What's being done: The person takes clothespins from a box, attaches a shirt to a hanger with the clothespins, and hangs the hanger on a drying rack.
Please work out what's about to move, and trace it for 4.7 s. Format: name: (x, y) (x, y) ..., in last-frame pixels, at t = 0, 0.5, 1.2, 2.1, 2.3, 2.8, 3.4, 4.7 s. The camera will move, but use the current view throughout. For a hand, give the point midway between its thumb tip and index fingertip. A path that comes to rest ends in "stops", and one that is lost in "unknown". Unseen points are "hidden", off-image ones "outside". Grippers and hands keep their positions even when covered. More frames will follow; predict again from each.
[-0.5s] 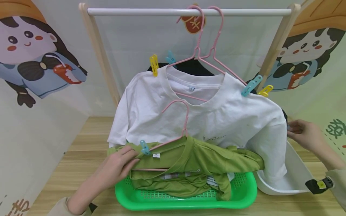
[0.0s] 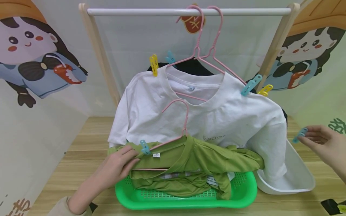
green T-shirt: (192, 164) (192, 164) (192, 164) (191, 164) (191, 164) (191, 165) (190, 165) (182, 117)
pink wire hanger: (185, 133) (185, 133) (185, 133) (185, 133) (185, 133) (185, 135) (184, 135) (178, 32)
blue clothespin: (300, 135) (305, 149) (247, 146) (212, 138) (212, 139) (210, 144) (210, 142) (215, 43)
blue clothespin: (145, 147) (145, 147) (145, 148) (145, 148) (145, 148) (145, 150) (145, 149) (126, 55)
left hand: (138, 155) (138, 156) (139, 156) (138, 156) (138, 155) (138, 156) (138, 157) (121, 73)
right hand: (289, 131) (295, 144) (241, 144) (208, 135) (208, 136) (206, 140) (210, 151) (220, 62)

